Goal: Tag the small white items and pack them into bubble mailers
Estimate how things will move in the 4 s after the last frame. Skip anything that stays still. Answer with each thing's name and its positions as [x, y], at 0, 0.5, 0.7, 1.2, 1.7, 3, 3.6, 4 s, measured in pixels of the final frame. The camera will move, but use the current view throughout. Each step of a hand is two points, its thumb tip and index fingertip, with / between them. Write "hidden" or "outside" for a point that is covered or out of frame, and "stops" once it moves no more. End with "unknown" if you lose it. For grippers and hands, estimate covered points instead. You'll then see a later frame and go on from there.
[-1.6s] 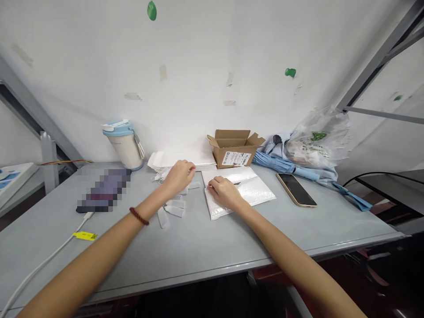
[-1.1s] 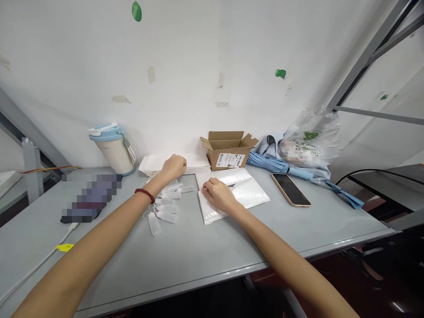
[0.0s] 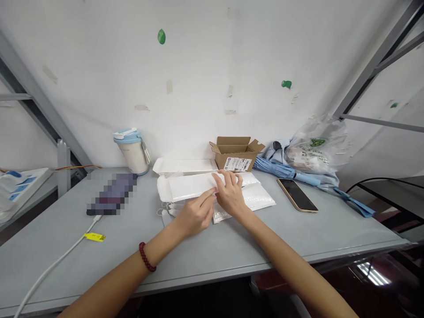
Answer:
white bubble mailer: [197, 185] [201, 174] [201, 173] [205, 174] [232, 188] [233, 196] stops
left hand: [210, 205]/[219, 198] [188, 180]/[192, 174] [179, 175]/[180, 166] [177, 177]/[172, 163] [202, 193]/[204, 183] [165, 183]/[165, 185] [167, 187]/[163, 189] [169, 186]/[166, 187]
right hand: [220, 187]/[212, 174] [225, 186]/[211, 171] [224, 187]/[208, 173] [225, 187]/[208, 172] [218, 196]/[208, 172] [207, 196]/[206, 180] stops

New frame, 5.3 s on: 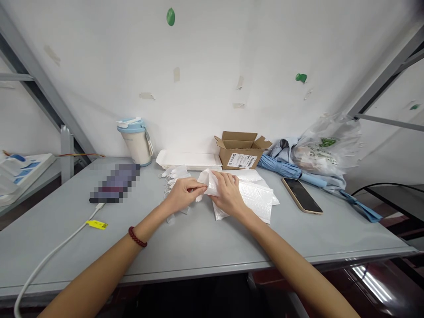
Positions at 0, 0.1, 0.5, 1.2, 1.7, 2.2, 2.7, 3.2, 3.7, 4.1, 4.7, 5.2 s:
white bubble mailer: [237, 193] [236, 193] [237, 193] [238, 193] [238, 192] [240, 193] [239, 193] [239, 194] [235, 194] [225, 187] [229, 185] [229, 184]
small white tag: hidden hidden [180, 178] [181, 181] [189, 176] [207, 182] [210, 184] [207, 183] hidden hidden hidden hidden
left hand: [204, 186]/[207, 189] [193, 176]/[196, 178] [173, 182]/[170, 184] [176, 186]/[172, 187] [183, 174]/[180, 177] [206, 186]/[206, 188] [208, 188]/[212, 191] [204, 183]/[201, 177] [207, 190]/[203, 190] [195, 179]/[191, 179] [161, 180]/[162, 180] [161, 175]/[160, 178]
right hand: [210, 190]/[212, 172] [210, 189]/[213, 172] [211, 188]/[214, 171] [212, 188]/[214, 171] [212, 188]/[214, 171] [212, 188]/[212, 173] [211, 190]/[210, 175] [212, 190]/[210, 174] [208, 197]/[206, 179] [215, 192]/[213, 172] [219, 189]/[216, 172] [219, 189]/[216, 172]

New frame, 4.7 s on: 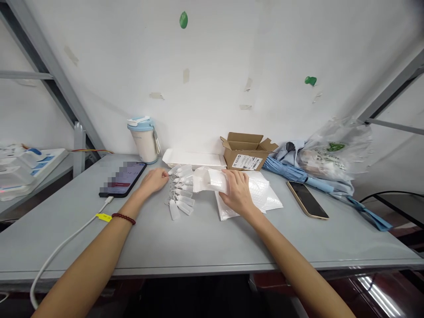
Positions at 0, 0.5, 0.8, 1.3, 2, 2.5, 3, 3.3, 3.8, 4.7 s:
white bubble mailer: [233, 185] [233, 185] [233, 185] [231, 187] [230, 186] [223, 188] [221, 189] [227, 183] [219, 184] [219, 181]
small white tag: [182, 171] [181, 170] [182, 163] [200, 178] [204, 182] hidden hidden hidden hidden hidden
left hand: [167, 178]/[167, 179] [166, 173]/[165, 176] [174, 167]/[173, 170] [197, 176]/[195, 177] [201, 181]/[201, 182] [201, 191]/[197, 189] [204, 189]/[194, 191] [208, 189]/[205, 184] [210, 184]/[209, 189] [203, 181]/[202, 190]
right hand: [223, 189]/[221, 172] [223, 189]/[221, 172] [223, 189]/[222, 172] [221, 190]/[218, 174] [219, 190]/[217, 174] [218, 193]/[211, 180] [219, 195]/[205, 182] [224, 186]/[213, 175] [218, 189]/[212, 174] [225, 184]/[218, 181]

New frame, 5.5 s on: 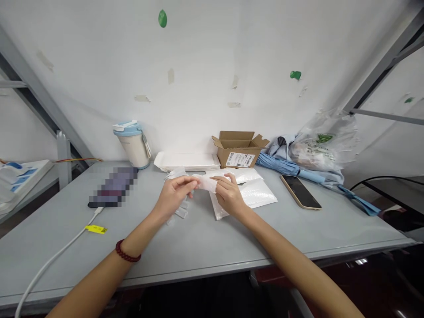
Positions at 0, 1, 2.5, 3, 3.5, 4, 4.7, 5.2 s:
white bubble mailer: [215, 180] [242, 167] [240, 172] [241, 171] [241, 171] [241, 171] [241, 171] hidden
white bubble mailer: [187, 160] [187, 160] [186, 160] [187, 157] [193, 163] [208, 167] [228, 188] [229, 184]
left hand: [198, 181]/[200, 183] [215, 175]/[213, 178] [191, 165]/[194, 166] [194, 160]/[196, 163] [204, 188]/[210, 173] [189, 173]/[188, 161] [203, 185]/[202, 177] [181, 170]/[180, 176]
right hand: [219, 184]/[213, 194] [221, 173]/[223, 165] [228, 175]/[228, 169] [227, 175]/[228, 167] [218, 182]/[216, 167] [232, 179]/[217, 168] [213, 200]/[209, 171] [218, 189]/[210, 173]

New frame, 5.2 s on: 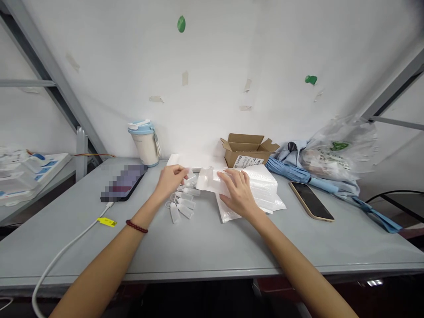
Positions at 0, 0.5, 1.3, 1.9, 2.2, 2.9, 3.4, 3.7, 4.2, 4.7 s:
small white tag: hidden [185, 174] [199, 182] [206, 179] hidden hidden hidden hidden hidden hidden
small white tag: hidden hidden hidden hidden hidden [196, 179] [195, 170] [208, 180] hidden hidden
left hand: [189, 170]/[187, 176] [174, 178]/[176, 175] [194, 173]/[193, 175] [202, 179]/[203, 178] [192, 176]/[195, 175] [194, 180]/[196, 181] [187, 169]/[189, 168] [203, 180]/[205, 179] [185, 172]/[188, 172] unknown

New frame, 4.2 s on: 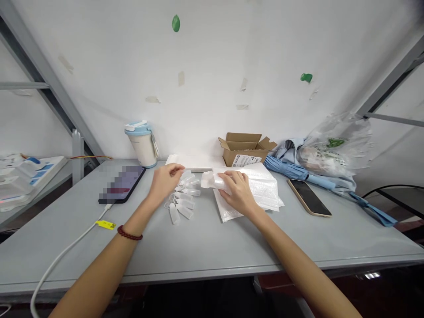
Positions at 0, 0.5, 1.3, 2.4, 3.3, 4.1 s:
white bubble mailer: [240, 187] [240, 188] [239, 188] [229, 182] [232, 184] [241, 185]
small white tag: [189, 180] [195, 180] [204, 180] hidden hidden hidden
right hand: [222, 188]/[218, 176] [221, 188]/[218, 176] [220, 187]/[219, 176] [233, 188]/[216, 171] [230, 186]/[215, 180] [228, 180]/[226, 181]

